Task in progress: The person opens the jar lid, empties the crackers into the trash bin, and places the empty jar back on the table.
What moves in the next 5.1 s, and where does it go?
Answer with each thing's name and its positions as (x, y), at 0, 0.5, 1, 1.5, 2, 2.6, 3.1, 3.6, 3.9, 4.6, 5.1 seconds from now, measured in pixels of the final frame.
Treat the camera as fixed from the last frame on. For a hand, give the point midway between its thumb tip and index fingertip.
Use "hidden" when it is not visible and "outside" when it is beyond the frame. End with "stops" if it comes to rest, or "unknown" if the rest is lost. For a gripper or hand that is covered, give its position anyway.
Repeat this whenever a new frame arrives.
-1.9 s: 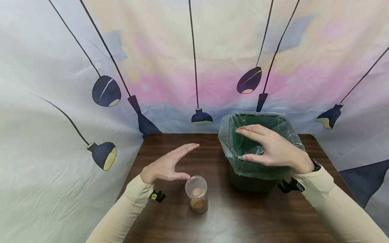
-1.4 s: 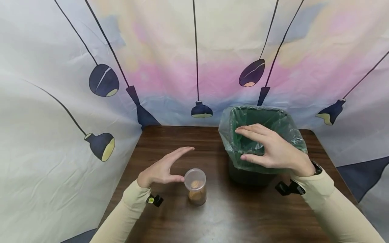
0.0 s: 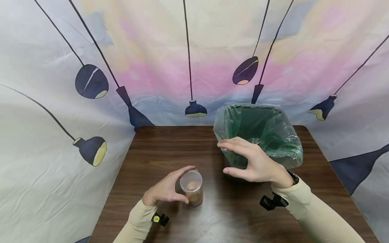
right hand: (216, 158) (214, 160) (211, 163) (207, 167) (205, 167) (202, 169) (198, 172) (197, 172) stops

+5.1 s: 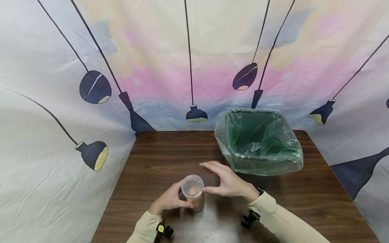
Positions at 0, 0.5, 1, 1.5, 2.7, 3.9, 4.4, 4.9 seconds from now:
right hand: (196, 178) (195, 180) (194, 182) (192, 184) (190, 186) stops

